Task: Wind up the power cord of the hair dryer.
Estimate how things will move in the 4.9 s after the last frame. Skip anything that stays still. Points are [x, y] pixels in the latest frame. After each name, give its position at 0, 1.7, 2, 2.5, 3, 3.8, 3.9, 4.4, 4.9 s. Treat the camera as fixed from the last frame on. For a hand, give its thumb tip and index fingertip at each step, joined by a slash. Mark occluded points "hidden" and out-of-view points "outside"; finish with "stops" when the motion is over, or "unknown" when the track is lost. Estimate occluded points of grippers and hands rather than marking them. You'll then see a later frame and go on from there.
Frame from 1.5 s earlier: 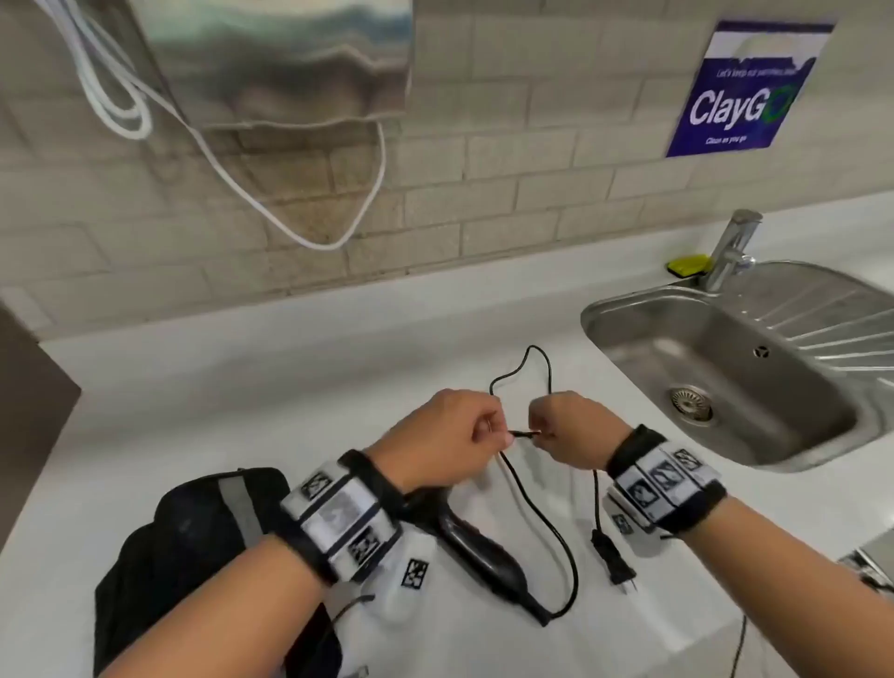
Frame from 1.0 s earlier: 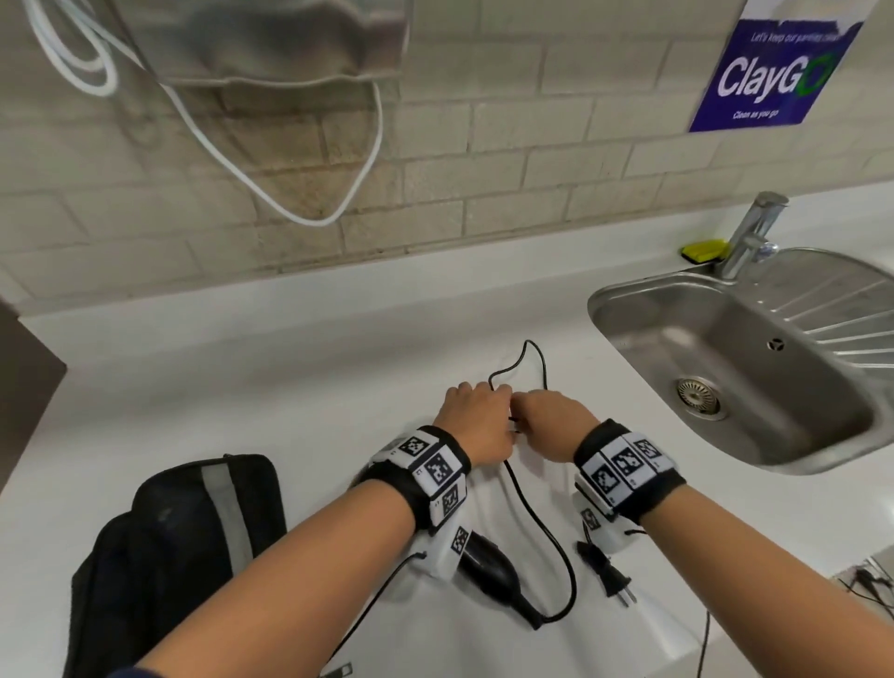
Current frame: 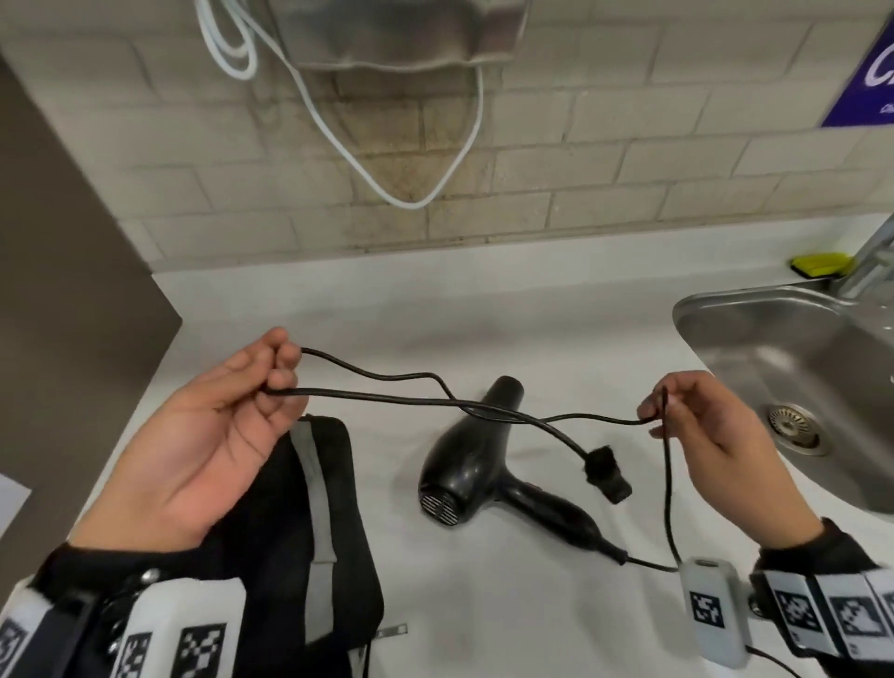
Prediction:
black hair dryer with power cord: [486, 475] [443, 484] [403, 474] [383, 503] [431, 474] [348, 523] [350, 521] [364, 496] [346, 508]
left hand: [272, 362]/[283, 328] [383, 454]/[373, 487] [344, 322]/[365, 371] [458, 322]/[442, 391] [395, 504]/[386, 559] [301, 333]/[329, 388] [302, 347]/[325, 381] [267, 308]/[297, 304] [303, 299]/[334, 291]

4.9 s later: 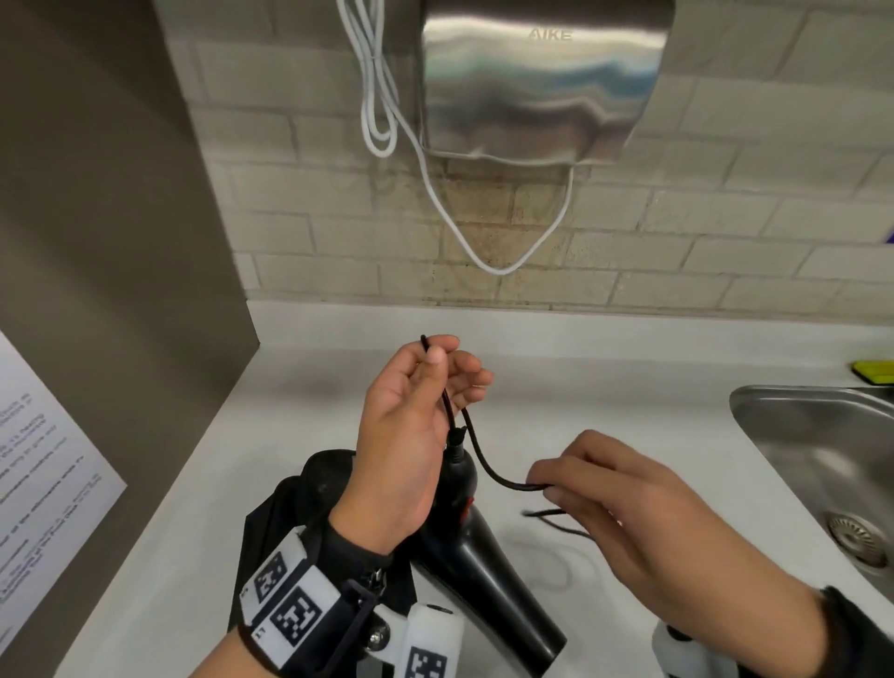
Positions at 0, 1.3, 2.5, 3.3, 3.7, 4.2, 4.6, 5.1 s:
black hair dryer with power cord: [461, 548] [454, 552] [459, 564] [467, 588] [460, 599] [460, 593] [458, 592] [450, 562]
left hand: [436, 350]/[461, 346] [418, 365]/[458, 382] [449, 396]/[485, 400] [503, 442]/[530, 431] [491, 452]/[498, 483] [477, 439]/[486, 478] [488, 452]/[498, 482] [460, 478]/[482, 495]
right hand: [552, 494]/[523, 488] [512, 511]/[500, 496] [494, 437]/[475, 398] [525, 470]/[511, 485] [499, 456]/[528, 422] [504, 462]/[478, 457] [495, 460]/[478, 467] [521, 480]/[500, 473]

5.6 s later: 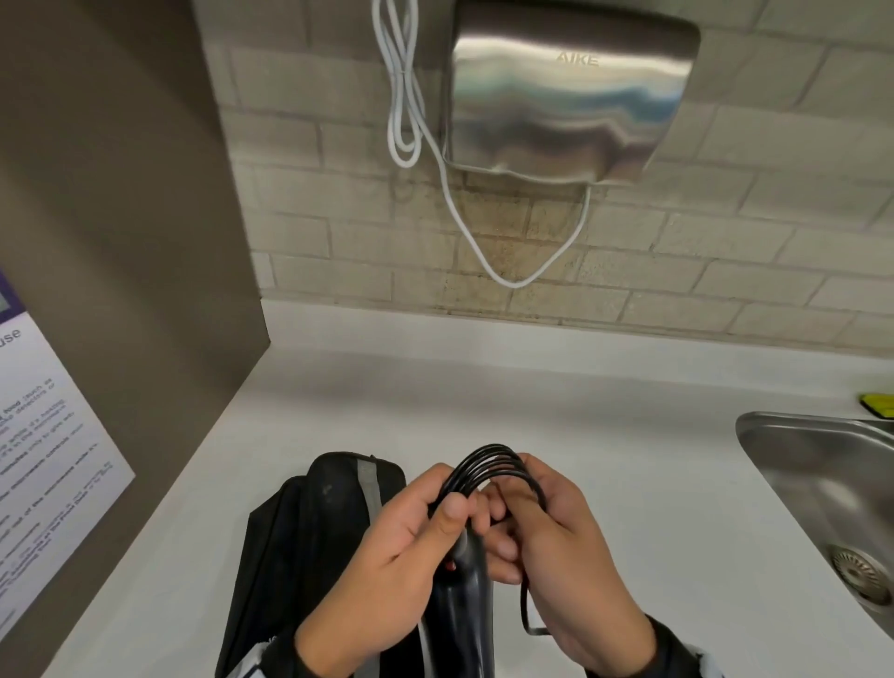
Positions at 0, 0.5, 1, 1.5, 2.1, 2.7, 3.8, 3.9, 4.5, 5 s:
black hair dryer with power cord: [458, 587] [452, 580] [449, 578] [447, 565] [451, 582] [444, 574] [458, 557] [459, 557] [458, 554] [454, 551]
left hand: [465, 494]/[485, 521] [471, 496]/[473, 534] [456, 480]/[454, 519] [444, 474]/[440, 512] [472, 496]/[463, 534] [447, 478]/[454, 520] [453, 461]/[469, 465] [464, 466]/[486, 448] [449, 444]/[465, 471] [438, 436]/[466, 451]
right hand: [497, 484]/[490, 502] [543, 461]/[535, 454] [493, 432]/[504, 447] [576, 576]/[580, 602] [547, 346]/[536, 373] [482, 452]/[456, 447] [480, 487]/[489, 489] [480, 487]/[484, 487] [462, 492]/[475, 471] [496, 497]/[494, 501]

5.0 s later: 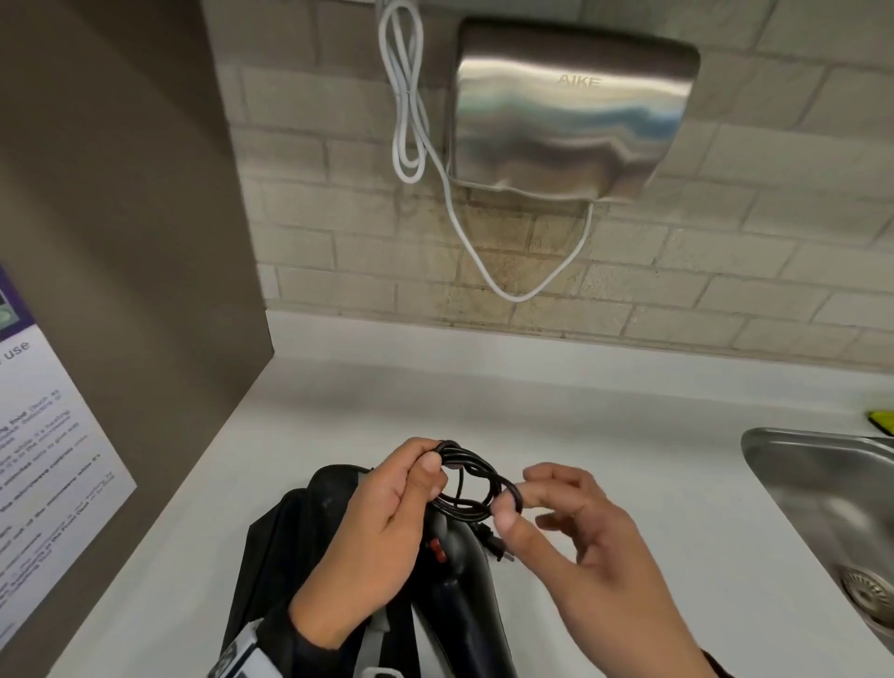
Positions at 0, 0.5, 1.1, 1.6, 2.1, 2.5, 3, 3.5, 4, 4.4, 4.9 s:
black hair dryer with power cord: [453, 570] [468, 581] [466, 574] [475, 572] [487, 586] [480, 587] [496, 618] [484, 588] [478, 588] [470, 580] [463, 570]
left hand: [438, 452]/[466, 468] [466, 464]/[480, 479] [455, 454]/[468, 477] [465, 454]/[479, 469] [492, 474]/[506, 478] [480, 472]/[506, 455] [534, 527]/[526, 502] [497, 496]/[499, 509] [484, 487]/[502, 469] [471, 467]/[491, 490] [449, 448]/[462, 465]
right hand: [495, 516]/[493, 520] [577, 503]/[517, 526] [616, 550]/[555, 524] unknown

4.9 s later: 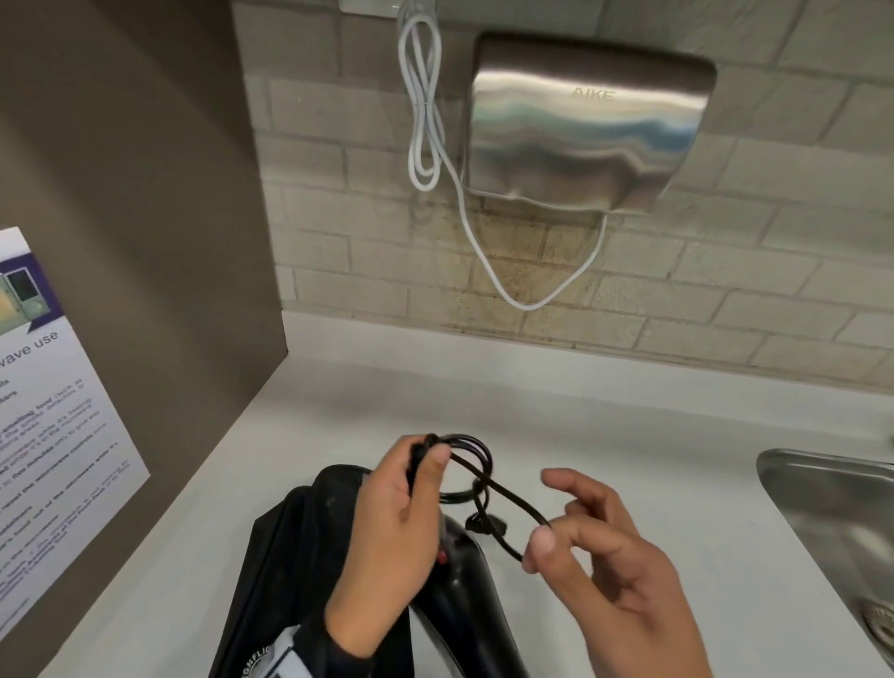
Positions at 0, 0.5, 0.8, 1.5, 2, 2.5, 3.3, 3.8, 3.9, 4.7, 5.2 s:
black hair dryer with power cord: [455, 573] [458, 578] [465, 583] [469, 605] [470, 602] [472, 605] [467, 621] [462, 608] [462, 610] [462, 595] [462, 583]
left hand: [448, 451]/[461, 470] [458, 462]/[470, 453] [468, 469]/[481, 464] [473, 465]/[485, 464] [473, 468]/[480, 476] [485, 484]/[489, 482] [508, 499]/[490, 520] [481, 486]/[480, 510] [478, 486]/[478, 509] [476, 475]/[485, 493] [460, 462]/[462, 471]
right hand: [549, 554]/[524, 579] [637, 512]/[570, 488] [632, 560]/[590, 493] [606, 574]/[568, 518] [784, 454]/[692, 449] [564, 500]/[561, 470] [498, 449]/[491, 455] [500, 499]/[484, 492] [484, 516]/[478, 506] [475, 520]/[470, 509] [489, 592]/[505, 585]

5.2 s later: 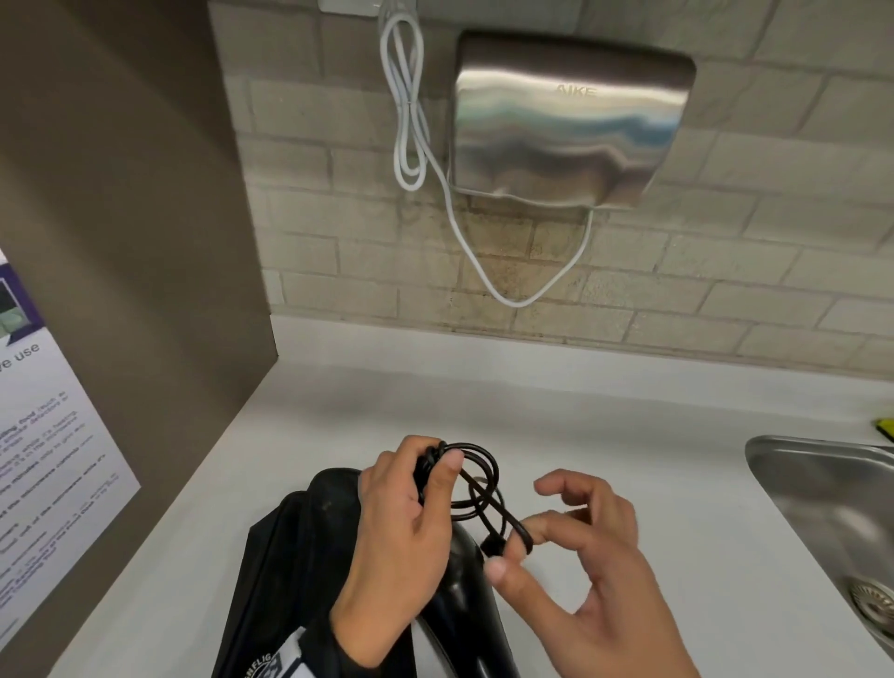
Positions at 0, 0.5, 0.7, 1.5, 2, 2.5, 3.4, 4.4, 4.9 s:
black hair dryer with power cord: [461, 582] [457, 577] [451, 575] [465, 590] [448, 568] [450, 570] [453, 591] [465, 604] [466, 609]
left hand: [455, 461]/[458, 470] [453, 463]/[454, 458] [453, 464]/[447, 456] [494, 468]/[483, 460] [442, 449]/[440, 410] [452, 459]/[450, 448] [482, 486]/[481, 485] [517, 508]/[511, 495] [521, 508]/[502, 516]
right hand: [489, 589]/[504, 581] [589, 562]/[565, 543] [608, 593]/[587, 560] unknown

